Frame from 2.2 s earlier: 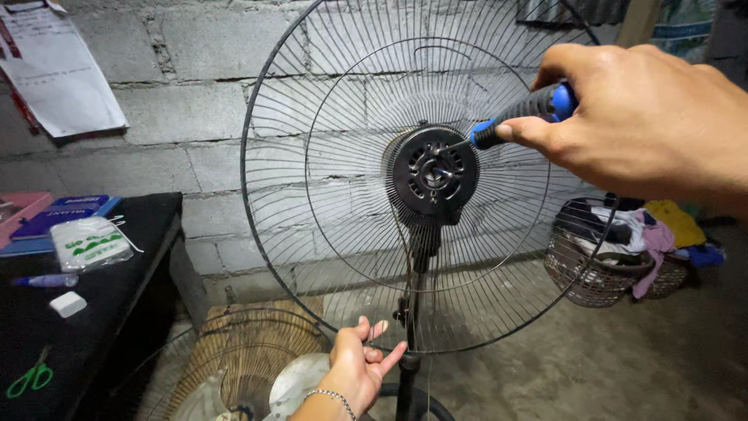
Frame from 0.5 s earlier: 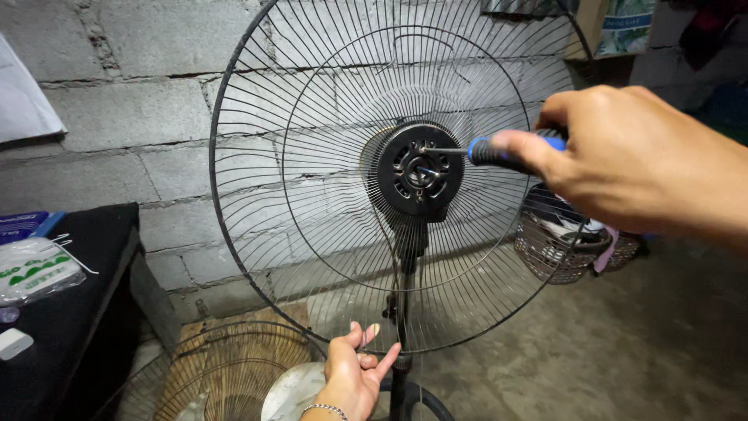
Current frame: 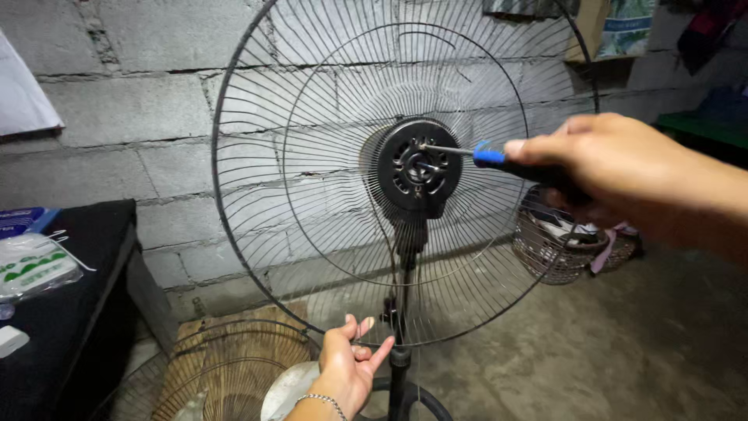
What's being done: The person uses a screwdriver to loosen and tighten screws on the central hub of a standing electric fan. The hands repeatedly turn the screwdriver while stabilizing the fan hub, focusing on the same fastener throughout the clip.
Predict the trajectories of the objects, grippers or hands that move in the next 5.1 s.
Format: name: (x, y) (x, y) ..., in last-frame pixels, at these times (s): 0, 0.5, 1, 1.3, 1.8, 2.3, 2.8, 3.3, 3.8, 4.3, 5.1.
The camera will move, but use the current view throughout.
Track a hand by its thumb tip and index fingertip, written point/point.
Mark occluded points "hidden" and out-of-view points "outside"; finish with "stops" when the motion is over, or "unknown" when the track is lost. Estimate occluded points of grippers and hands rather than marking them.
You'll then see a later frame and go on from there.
blue and black screwdriver: (512, 163) (513, 169) (510, 177) (514, 179) (525, 177) (531, 172) (534, 174) (541, 171) (532, 182) (531, 185) (537, 180)
left hand: (350, 320)/(355, 316) (353, 320)/(366, 327) (434, 311)/(441, 345) (430, 205)/(436, 209) (423, 201)/(427, 208) (416, 202)/(426, 204) (416, 204)/(418, 207) (417, 199)/(427, 205) (432, 181)/(428, 188) (436, 176)/(434, 182) (406, 169)/(412, 190)
right hand: (510, 148)/(539, 179) (527, 144)/(550, 180) (513, 153)/(526, 186) (527, 159)/(540, 190) (531, 153)/(546, 188) (535, 140)/(550, 183) (541, 143)/(561, 185) (554, 142)/(574, 184) (557, 160)/(547, 196) (540, 165)/(522, 185) (549, 156)/(515, 192)

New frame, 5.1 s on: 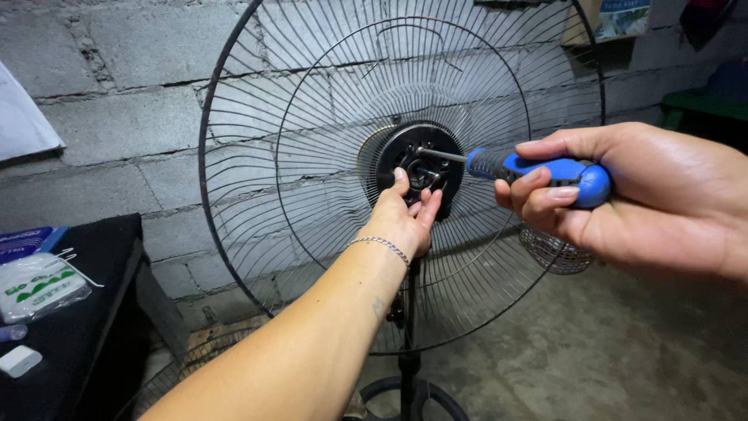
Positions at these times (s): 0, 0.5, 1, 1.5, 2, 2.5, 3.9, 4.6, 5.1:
blue and black screwdriver: (520, 171) (525, 169) (524, 153) (527, 171) (526, 165) (515, 177) (518, 170) (506, 184) (513, 182)
left hand: (401, 168)/(409, 188) (412, 202)/(415, 201) (420, 182)/(420, 189) (416, 185)/(416, 192) (414, 187)/(413, 192) (423, 173)/(422, 176) stops
right hand: (530, 147)/(501, 184) (545, 152)/(530, 180) (544, 158)/(508, 158) (531, 133)/(504, 162) (535, 138)/(501, 167) (504, 151)/(485, 170) (501, 135)/(483, 171) (497, 162)/(467, 188) (490, 156)/(481, 182)

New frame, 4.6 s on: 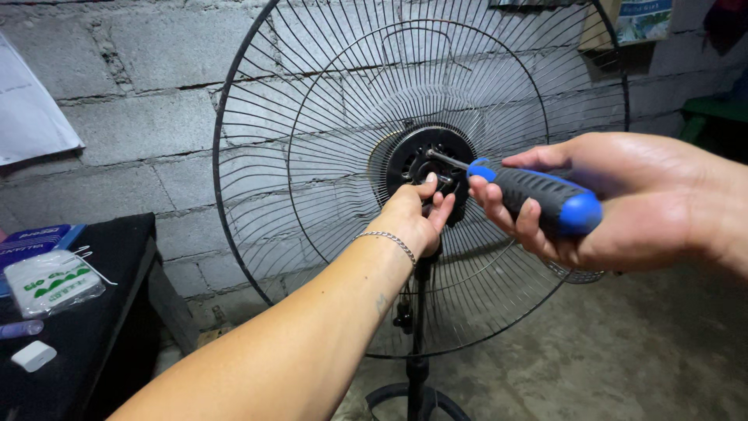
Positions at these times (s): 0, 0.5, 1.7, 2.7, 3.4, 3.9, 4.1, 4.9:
right hand: (511, 168)/(480, 193) (504, 161)/(494, 187) (515, 165)/(498, 193) (514, 160)/(497, 184) (513, 150)/(491, 194) (506, 151)/(477, 181) (506, 166)/(473, 189) (507, 155)/(480, 188)

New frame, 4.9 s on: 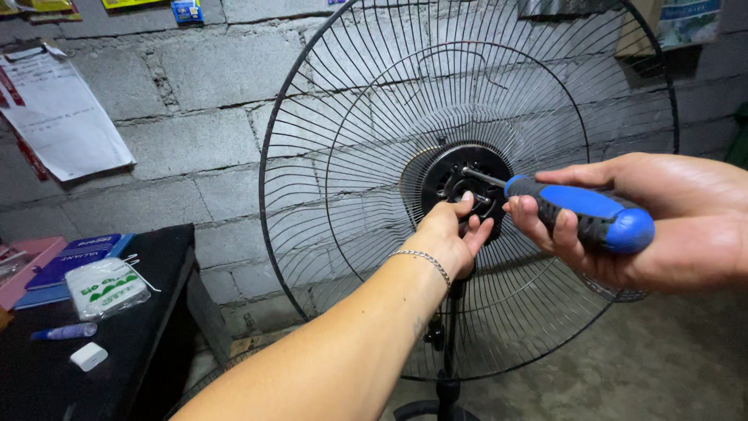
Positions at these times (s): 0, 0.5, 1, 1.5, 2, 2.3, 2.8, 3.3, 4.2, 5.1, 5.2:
blue and black screwdriver: (561, 206) (567, 212) (570, 208) (566, 218) (567, 217) (562, 217) (571, 212) (562, 216) (563, 216) (562, 220) (559, 224)
right hand: (549, 177)/(519, 209) (548, 179)/(531, 213) (551, 171)/(531, 214) (533, 179)/(516, 209) (529, 176)/(509, 206) (538, 179)/(512, 200) (544, 173)/(517, 196) (530, 173)/(510, 201) (525, 170)/(513, 200) (525, 173)/(513, 208) (531, 179)/(509, 209)

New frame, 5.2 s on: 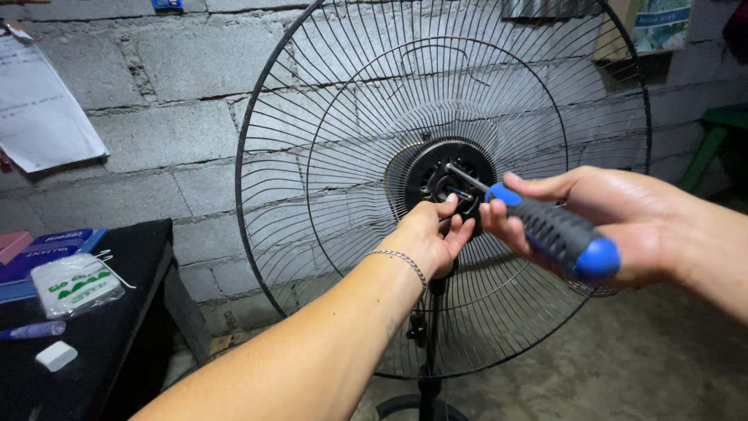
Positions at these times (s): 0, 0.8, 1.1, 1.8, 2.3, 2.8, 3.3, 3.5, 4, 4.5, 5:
blue and black screwdriver: (538, 222) (533, 234) (541, 223) (546, 222) (531, 234) (540, 236) (536, 217) (538, 225) (540, 213) (551, 221) (552, 216)
left hand: (454, 197)/(452, 207) (451, 199)/(451, 211) (450, 195)/(458, 213) (473, 170)/(489, 176) (470, 170)/(483, 180) (470, 171)/(483, 177) (468, 164)/(494, 172) (469, 169)/(485, 173) (471, 157)/(478, 178) (477, 160)/(483, 178) (481, 150)/(475, 184)
right hand: (511, 177)/(490, 207) (503, 184)/(490, 213) (514, 182)/(495, 203) (514, 182)/(490, 197) (513, 192)/(498, 212) (510, 185)/(496, 216) (518, 186)/(493, 200) (506, 183)/(480, 211) (516, 183)/(492, 208) (510, 174)/(488, 206) (516, 162)/(494, 199)

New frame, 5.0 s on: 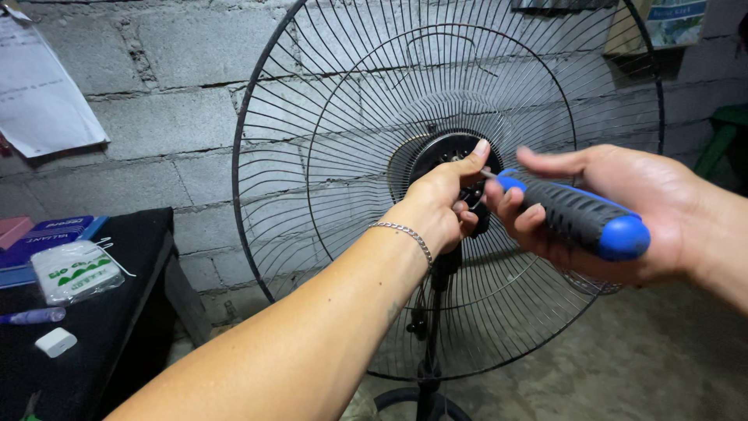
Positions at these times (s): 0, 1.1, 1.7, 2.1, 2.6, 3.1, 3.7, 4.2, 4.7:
blue and black screwdriver: (555, 207) (550, 211) (543, 203) (552, 218) (551, 210) (543, 208) (539, 219) (540, 235) (556, 197)
left hand: (483, 140)/(477, 175) (469, 156)/(484, 165) (470, 152)/(479, 166) (476, 152)/(482, 166) (472, 150)/(479, 168) (472, 146)/(472, 166) (473, 148)/(474, 173) (474, 159)/(486, 170) (473, 150)/(486, 165)
right hand: (519, 152)/(496, 190) (518, 160)/(498, 199) (509, 159)/(487, 175) (509, 170)/(481, 218) (511, 165)/(491, 195) (514, 163)/(496, 188) (511, 170)/(487, 209) (508, 171)/(488, 224) (524, 158)/(514, 177)

